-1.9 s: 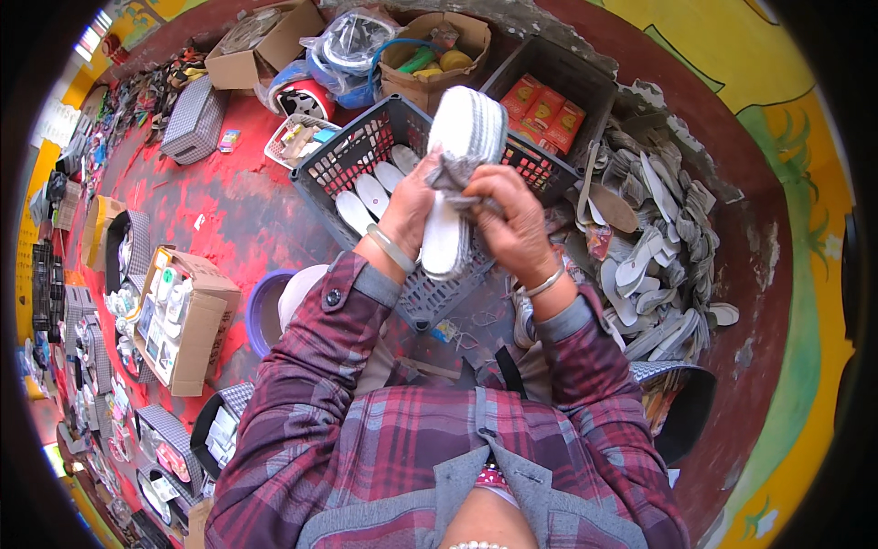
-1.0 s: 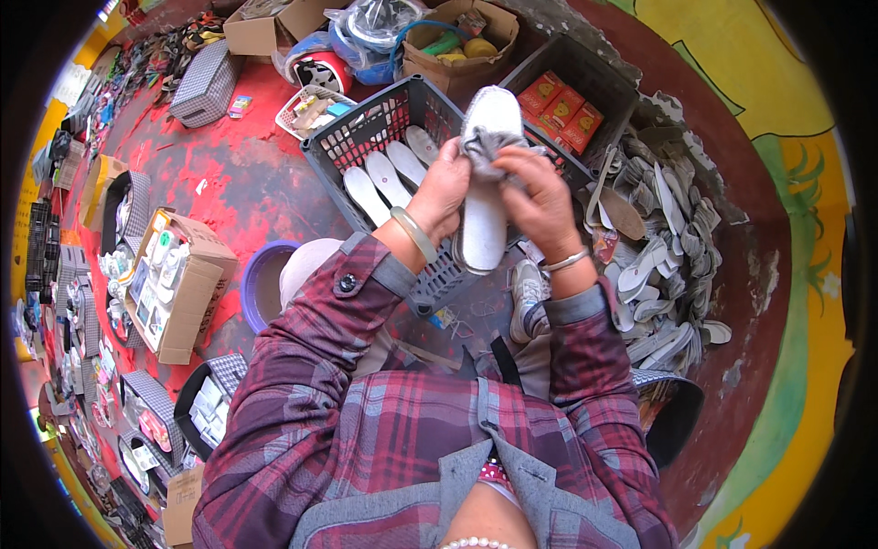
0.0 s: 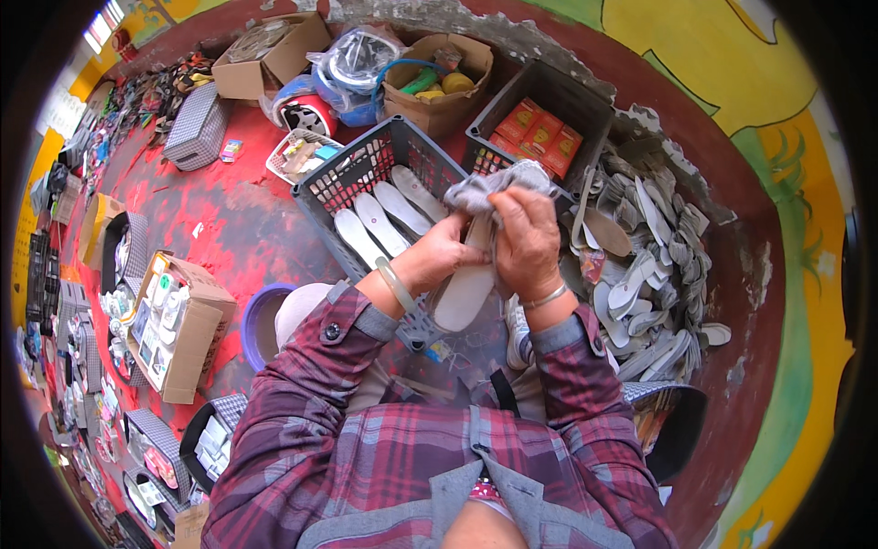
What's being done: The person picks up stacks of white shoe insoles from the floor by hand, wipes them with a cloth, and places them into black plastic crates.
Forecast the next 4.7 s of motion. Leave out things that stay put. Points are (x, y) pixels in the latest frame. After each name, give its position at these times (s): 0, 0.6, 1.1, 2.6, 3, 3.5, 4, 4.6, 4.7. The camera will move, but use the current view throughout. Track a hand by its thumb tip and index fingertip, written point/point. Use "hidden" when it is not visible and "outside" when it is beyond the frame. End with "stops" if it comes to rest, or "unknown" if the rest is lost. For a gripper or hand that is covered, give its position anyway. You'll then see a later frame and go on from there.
stack of white insoles: (476, 258) (499, 204) (511, 223) (478, 233) (428, 185) (392, 172) (408, 172) stops
gray cloth: (494, 188) (604, 192) (557, 195) (521, 160) (451, 216) (438, 228) (478, 178) (428, 237) (458, 262)
left hand: (487, 260)/(498, 218) (472, 242)/(484, 189) (474, 245)/(498, 201) (461, 200)/(485, 201) (403, 159)/(431, 154) (352, 151)/(375, 139) (369, 161)/(391, 151) (377, 155)/(402, 145) (378, 146)/(404, 137)
right hand: (511, 218)/(501, 193) (595, 180)/(601, 158) (584, 180)/(595, 177) (532, 189)/(535, 149) (482, 251)/(447, 221) (455, 276)/(429, 264) (493, 211)/(491, 168) (447, 262)/(430, 244) (472, 250)/(455, 231)

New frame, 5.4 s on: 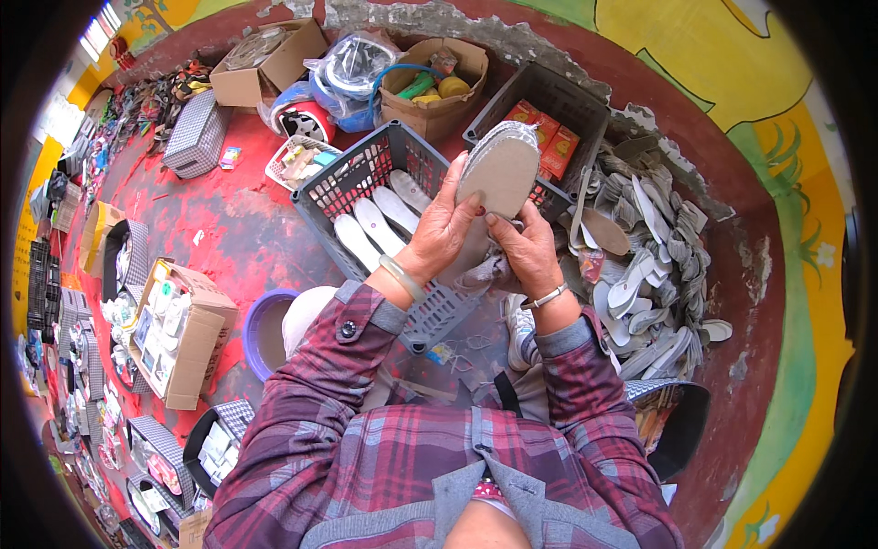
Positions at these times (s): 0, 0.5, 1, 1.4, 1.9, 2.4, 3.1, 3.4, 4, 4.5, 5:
stack of white insoles: (491, 185) (478, 230) (485, 327) (477, 298) (475, 297) (481, 268) (418, 201) (443, 268) (449, 272) (448, 278) (446, 271)
gray cloth: (483, 272) (528, 285) (539, 305) (579, 244) (484, 212) (508, 192) (557, 254) (534, 282) (545, 268) (535, 266) (533, 270)
left hand: (481, 200)/(465, 155) (481, 223)/(494, 207) (485, 322)/(509, 316) (482, 293)/(494, 276) (485, 293)/(492, 255) (474, 239)/(486, 234) (414, 190)/(414, 185) (445, 258)/(445, 256) (457, 282)/(458, 269) stops
right hand: (490, 217)/(492, 194) (518, 231)/(506, 211) (555, 275)/(517, 240) (607, 208)/(595, 196) (485, 246)/(481, 227) (514, 210)/(517, 188) (572, 264)/(567, 250) (555, 283)/(549, 268) (569, 280)/(567, 270) (560, 273)/(559, 267) (556, 278)/(553, 270)

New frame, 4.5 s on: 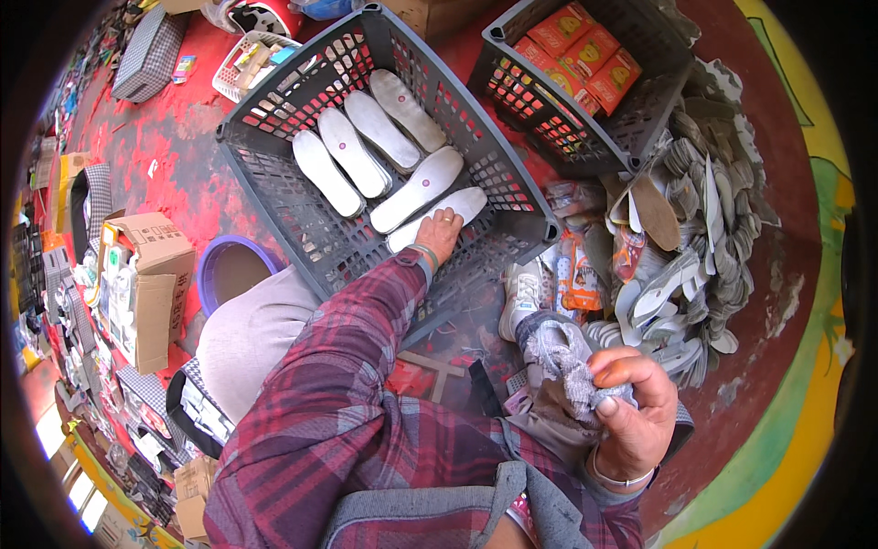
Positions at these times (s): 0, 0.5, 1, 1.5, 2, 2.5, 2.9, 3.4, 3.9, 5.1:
gray cloth: (565, 362) (560, 370) (562, 386) (562, 419) (651, 379) (583, 327) (594, 337) (602, 355) (639, 386) (615, 335)
stack of white insoles: hidden hidden hidden hidden (657, 356) (657, 356) (657, 356) (668, 374) (764, 338) (549, 393)
left hand: (451, 230)/(455, 224) (449, 223)/(450, 217) (439, 249)/(439, 243) (437, 246)/(433, 243) (508, 223)/(511, 193) (494, 279)/(495, 260) (468, 279)/(475, 258) (470, 292)/(477, 274) (524, 274)/(533, 241) (522, 373)/(553, 286)
right hand: (600, 408)/(603, 381) (590, 408)/(592, 381) (591, 422)/(593, 393) (606, 409)/(580, 393) (678, 370)/(698, 342) (610, 321)/(607, 316) (622, 351)/(619, 361) (614, 350)/(615, 352) (704, 360)/(702, 329) (632, 308)/(640, 301)

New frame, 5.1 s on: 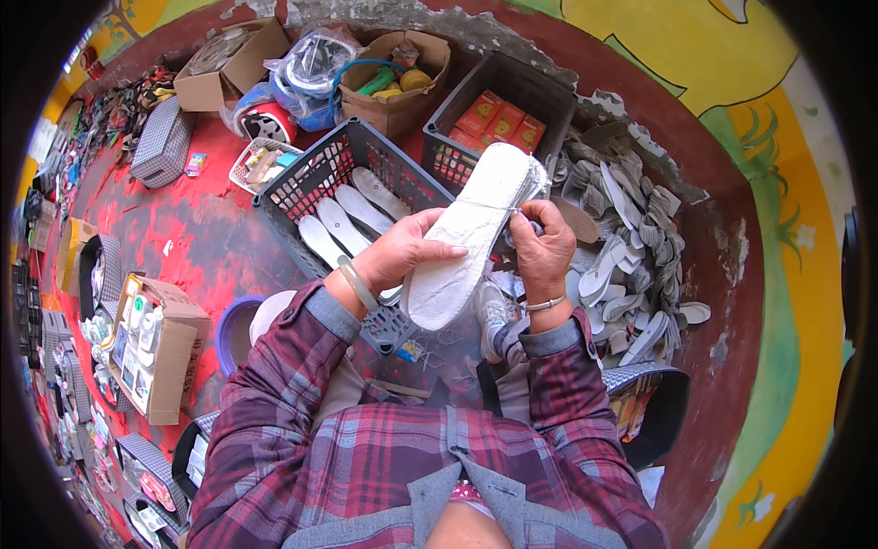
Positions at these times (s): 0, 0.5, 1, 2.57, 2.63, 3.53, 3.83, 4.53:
gray cloth: (516, 236) (501, 251) (507, 249) (517, 253) (517, 254) (518, 248) (508, 242) (509, 249)
stack of white insoles: (471, 233) (465, 230) (464, 244) (445, 232) (442, 227) (460, 253) stops
left hand: (463, 249)/(471, 221) (448, 232)/(470, 219) (453, 237)/(479, 231) (450, 244)/(447, 203) (440, 228)/(446, 198) (452, 245)/(471, 238) (458, 251)/(463, 224) (448, 271)/(454, 221)
right hand: (515, 216)/(519, 213) (510, 203)/(508, 193) (507, 214)/(508, 205) (522, 208)/(520, 205) (519, 210)/(517, 206) (530, 204)/(533, 196) (514, 210)/(519, 200) (512, 215)/(518, 207)

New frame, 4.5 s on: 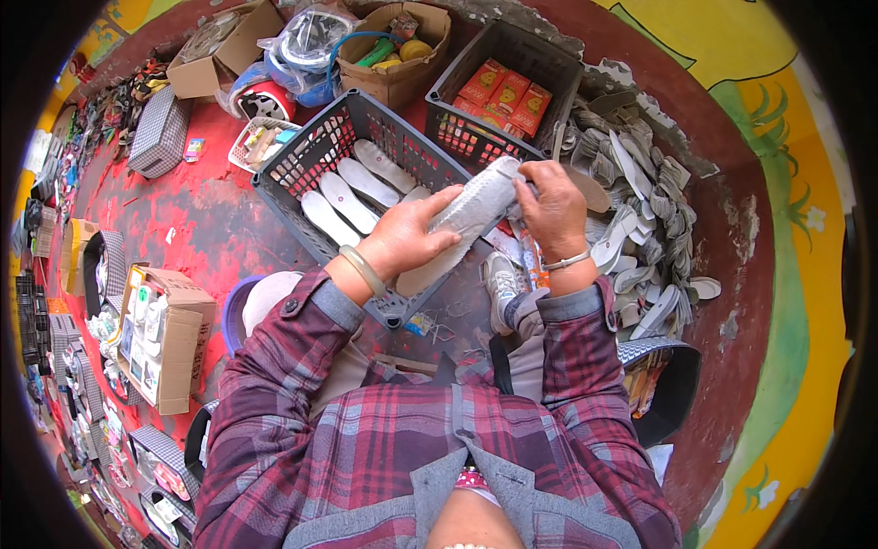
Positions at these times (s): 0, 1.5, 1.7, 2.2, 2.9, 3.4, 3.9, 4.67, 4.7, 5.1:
gray cloth: (519, 215) (521, 235) (498, 248) (480, 257) (521, 237) (501, 297) (485, 265) (470, 280) (472, 280) (546, 166)
stack of white insoles: (462, 222) (427, 163) (428, 169) (437, 179) (435, 201) (421, 287) (450, 174) (423, 190) (425, 193) (447, 217)
left hand: (456, 240)/(460, 188) (405, 153)/(413, 132) (408, 155)/(421, 140) (415, 161)/(434, 146) (429, 199)/(438, 170) (434, 277)/(444, 254) (404, 154)/(429, 159) (416, 183)/(456, 174) (418, 184)/(456, 174) (446, 214)/(463, 186)
right hand: (520, 181)/(527, 172) (514, 181)/(507, 183) (480, 184)/(473, 183) (462, 189)/(448, 185) (495, 200)/(492, 187) (467, 286)/(461, 262) (461, 205)/(453, 198) (450, 215)/(438, 221) (451, 216)/(440, 222) (610, 146)/(582, 131)

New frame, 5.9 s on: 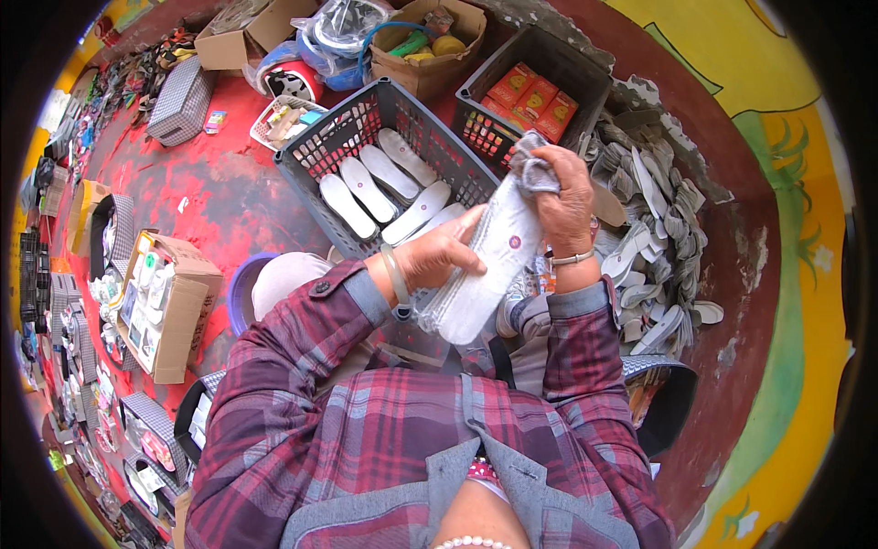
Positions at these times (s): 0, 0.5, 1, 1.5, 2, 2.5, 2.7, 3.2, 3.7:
gray cloth: (535, 165) (516, 169) (555, 161) (440, 182) (472, 164) (436, 236) (478, 229) (441, 186) (514, 162)
stack of white insoles: (491, 255) (482, 247) (467, 194) (454, 209) (468, 209) (444, 181) (438, 163) (449, 189) (454, 181)
left hand: (484, 267)/(513, 213) (476, 253)/(505, 200) (446, 165)/(473, 152) (414, 139)/(450, 144) (445, 158)/(481, 160) (413, 146)/(449, 150) (409, 132)/(444, 130) (416, 142)/(445, 145) (430, 140)/(457, 139)
right hand: (532, 179)/(532, 157) (530, 185)/(519, 163) (575, 150)/(574, 127) (449, 201)/(439, 173) (476, 176)/(471, 148) (468, 245)/(434, 239) (496, 224)/(479, 206) (460, 202)/(437, 179) (525, 158)/(525, 122)

